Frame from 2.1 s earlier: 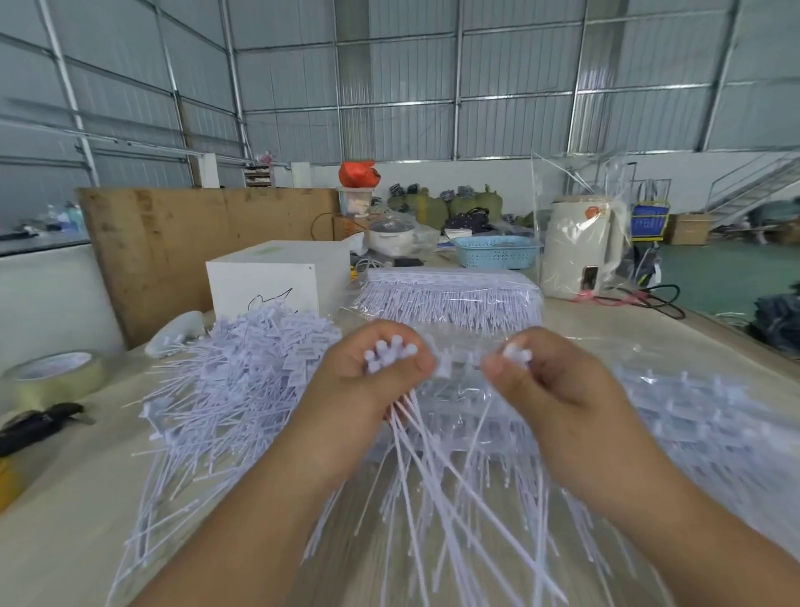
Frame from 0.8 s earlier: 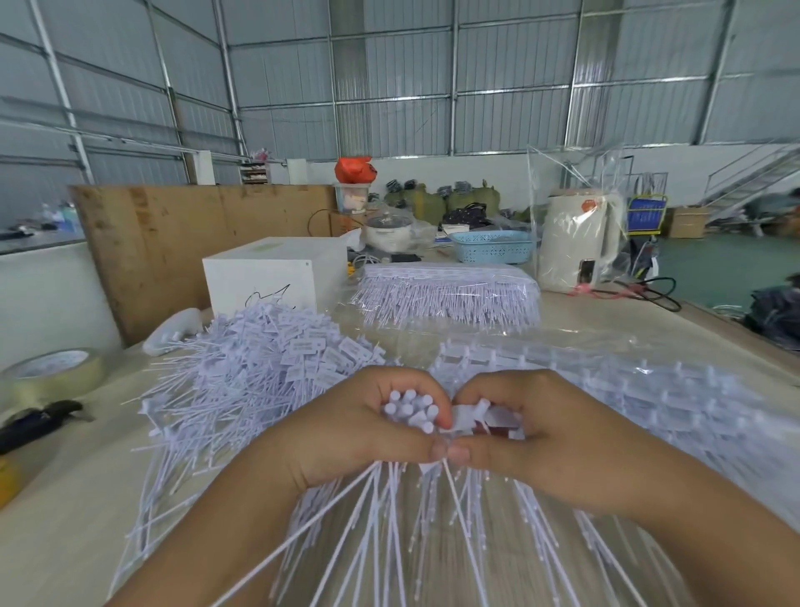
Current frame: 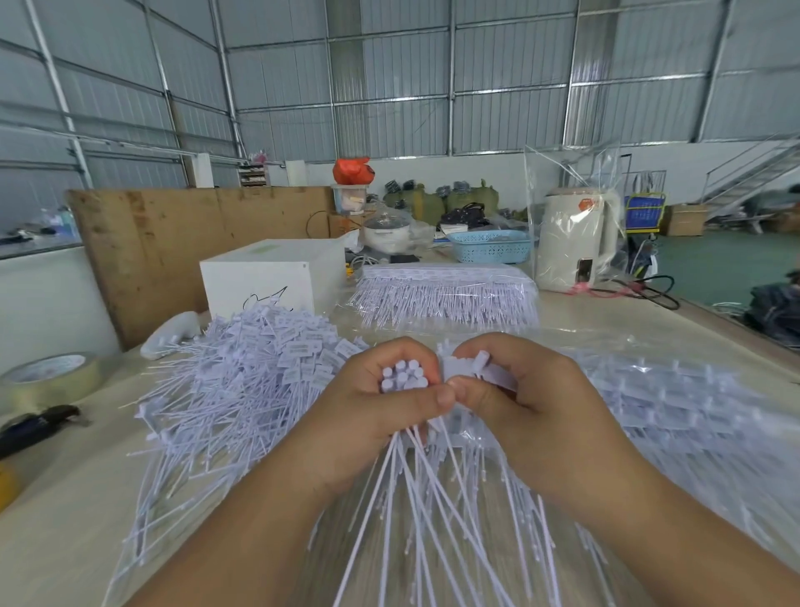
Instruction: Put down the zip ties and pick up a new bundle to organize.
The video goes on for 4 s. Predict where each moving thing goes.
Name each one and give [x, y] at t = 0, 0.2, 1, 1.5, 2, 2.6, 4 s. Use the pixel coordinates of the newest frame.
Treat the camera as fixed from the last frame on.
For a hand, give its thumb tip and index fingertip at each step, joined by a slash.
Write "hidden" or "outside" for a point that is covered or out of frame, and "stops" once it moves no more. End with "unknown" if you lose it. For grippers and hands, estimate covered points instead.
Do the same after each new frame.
bundle of white zip ties: [408, 400] [403, 411] [418, 406] [414, 413] [425, 406] [411, 412] [396, 395]
left hand: [456, 404]/[441, 397] [454, 440]/[442, 420] [457, 428]/[462, 401] [454, 436]/[463, 405] [467, 413]/[468, 390] [462, 438]/[456, 412] [433, 377]/[428, 369]
right hand: [446, 383]/[452, 376] [457, 393]/[479, 430] [436, 406]/[439, 357] [442, 435]/[428, 380] [457, 404]/[436, 360] [432, 431]/[426, 373] [465, 365]/[487, 352]

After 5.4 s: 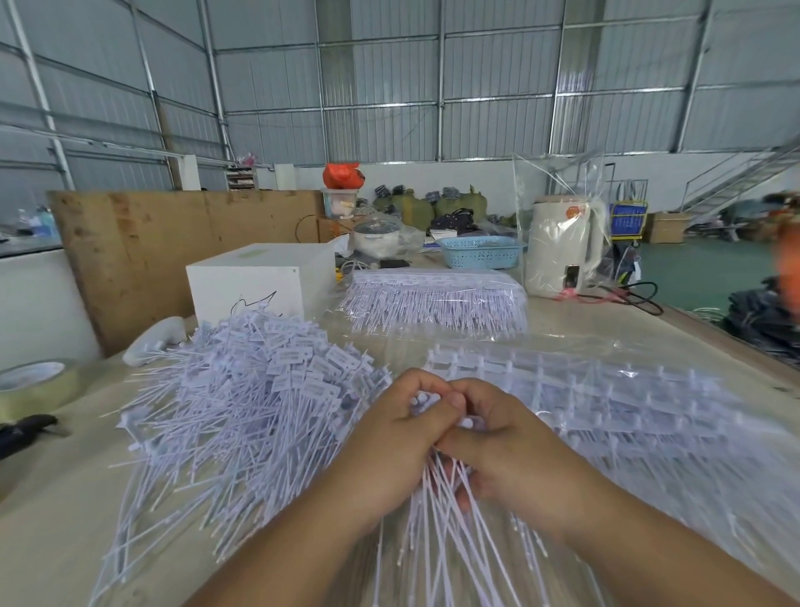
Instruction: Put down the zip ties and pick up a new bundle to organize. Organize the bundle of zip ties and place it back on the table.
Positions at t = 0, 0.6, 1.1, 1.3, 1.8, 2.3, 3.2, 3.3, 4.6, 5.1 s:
bundle of white zip ties: [438, 444] [438, 430] [438, 418] [433, 417] [508, 384] [481, 373] [324, 338] hidden hidden hidden
strip of white zip ties: hidden hidden hidden hidden hidden hidden [425, 447] [425, 447] [465, 447] [449, 463]
left hand: [461, 394]/[460, 398] [471, 391]/[451, 374] [421, 345]/[429, 358] [394, 338]/[426, 363] [532, 478]/[538, 452] [464, 461]/[476, 468] [373, 377]/[346, 322] [381, 388]/[374, 344] [448, 446]/[465, 421] [446, 454]/[456, 415]
right hand: [422, 427]/[417, 404] [434, 455]/[410, 388] [421, 426]/[413, 356] [409, 418]/[401, 369] [496, 354]/[523, 308] [468, 359]/[502, 312] [451, 466]/[448, 439] [449, 476]/[444, 422] [478, 412]/[470, 419] [472, 414]/[475, 431]

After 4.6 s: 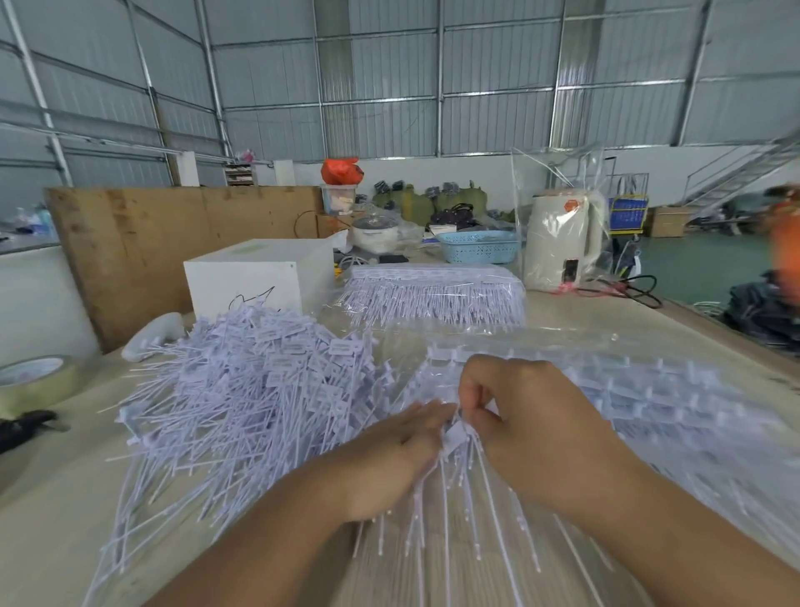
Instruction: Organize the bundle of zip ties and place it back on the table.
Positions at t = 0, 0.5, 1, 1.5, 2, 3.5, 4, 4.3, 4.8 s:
strip of white zip ties: [460, 438] [442, 454] [430, 402] [434, 411] [418, 373] [390, 367] [357, 357] [355, 354] [398, 354]
left hand: [444, 438]/[462, 414] [442, 446]/[453, 408] [385, 373]/[414, 384] [428, 394]/[445, 399] [386, 379]/[386, 347] [387, 348]/[371, 338] [280, 290]/[324, 309] [302, 288]/[333, 311] [382, 330]/[374, 351]
right hand: [472, 404]/[465, 411] [466, 405]/[468, 421] [464, 390]/[462, 397] [458, 394]/[469, 416] [470, 370]/[487, 410] [451, 379]/[488, 416] [428, 413]/[462, 332] [428, 417]/[423, 322] [503, 368]/[453, 305]

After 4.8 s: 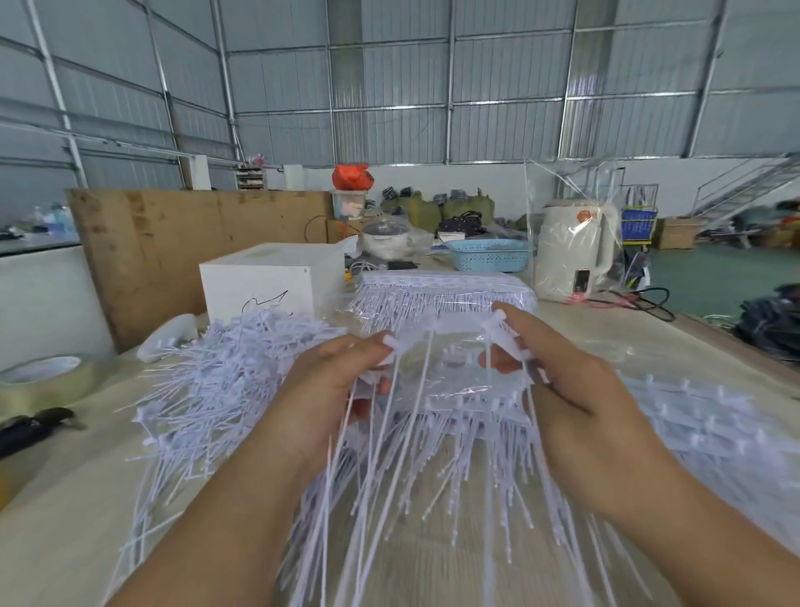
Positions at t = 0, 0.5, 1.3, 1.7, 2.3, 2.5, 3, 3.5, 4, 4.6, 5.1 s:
strip of white zip ties: [419, 363] [444, 407] [447, 408] [455, 414] [455, 389] [470, 384] [443, 425] [451, 421] [425, 410] [442, 431] [430, 441]
left hand: [402, 339]/[393, 359] [445, 372]/[412, 396] [391, 359]/[405, 378] [467, 396]/[466, 410] [459, 348]/[447, 403] [361, 327]/[375, 366] [466, 388]/[486, 401] [469, 408]/[431, 431] [438, 351]/[395, 391] [461, 378]/[475, 415] [458, 415]/[446, 440]
right hand: [525, 380]/[477, 315] [465, 405]/[431, 366] [510, 401]/[479, 375] [445, 420]/[457, 437] [451, 382]/[464, 419] [503, 340]/[523, 395] [460, 408]/[451, 421] [474, 415]/[450, 395] [478, 374]/[490, 346] [440, 423]/[463, 425] [454, 428]/[517, 449]

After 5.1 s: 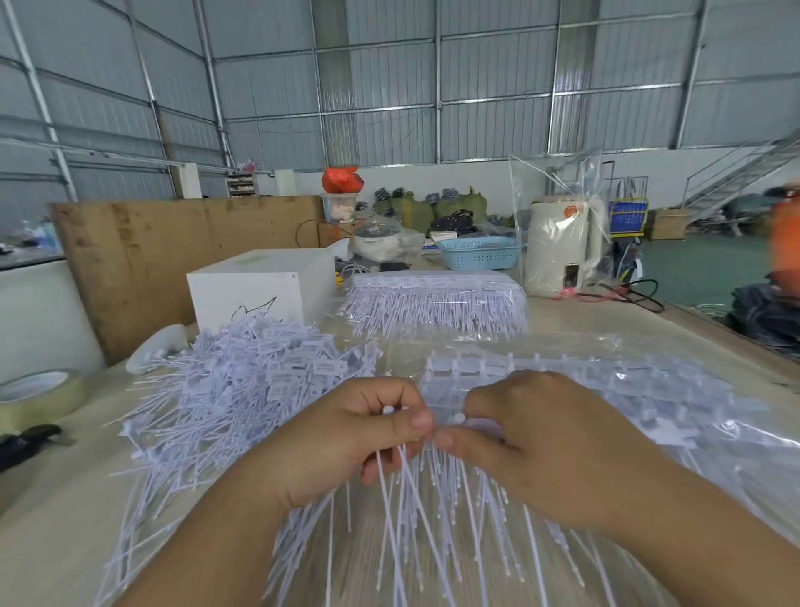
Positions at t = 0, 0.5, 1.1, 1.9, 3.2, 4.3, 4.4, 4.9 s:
strip of white zip ties: [410, 444] [413, 434] [422, 440] [413, 423] [409, 432] [410, 442] [407, 439] [416, 415]
left hand: [436, 417]/[425, 442] [459, 366]/[389, 409] [443, 391]/[464, 423] [456, 447]/[418, 434] [458, 443]/[445, 441] [435, 461]/[458, 447] [452, 457]/[450, 443] [451, 390]/[446, 398]
right hand: [433, 430]/[497, 448] [494, 326]/[530, 378] [435, 437]/[432, 376] [441, 404]/[490, 426] [453, 409]/[482, 454] [434, 457]/[470, 454] [436, 441]/[467, 451] [465, 357]/[480, 376]

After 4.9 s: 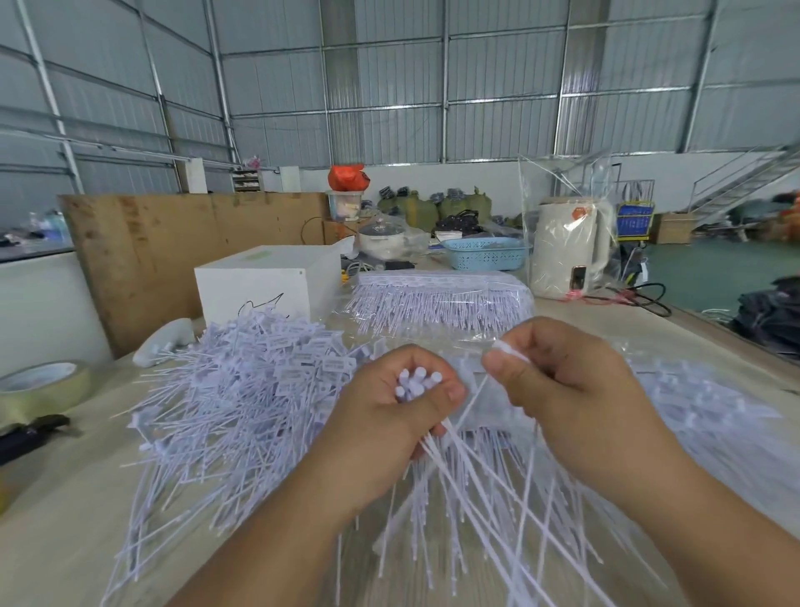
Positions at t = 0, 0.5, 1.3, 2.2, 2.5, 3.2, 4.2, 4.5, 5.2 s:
strip of white zip ties: [428, 413] [422, 430] [422, 407] [422, 447] [426, 429] [433, 443] [415, 419] [409, 403] [420, 445]
left hand: [463, 388]/[459, 397] [457, 450]/[473, 427] [449, 408]/[449, 388] [446, 480]/[465, 452] [459, 445]/[461, 426] [452, 471]/[489, 426] [455, 443]/[439, 424] [451, 407]/[426, 391] [449, 480]/[473, 448]
right hand: [479, 355]/[493, 376] [450, 459]/[500, 421] [476, 363]/[497, 387] [431, 489]/[448, 434] [449, 457]/[449, 381] [443, 473]/[447, 383] [448, 427]/[484, 435] [485, 338]/[523, 393] [443, 472]/[428, 371]

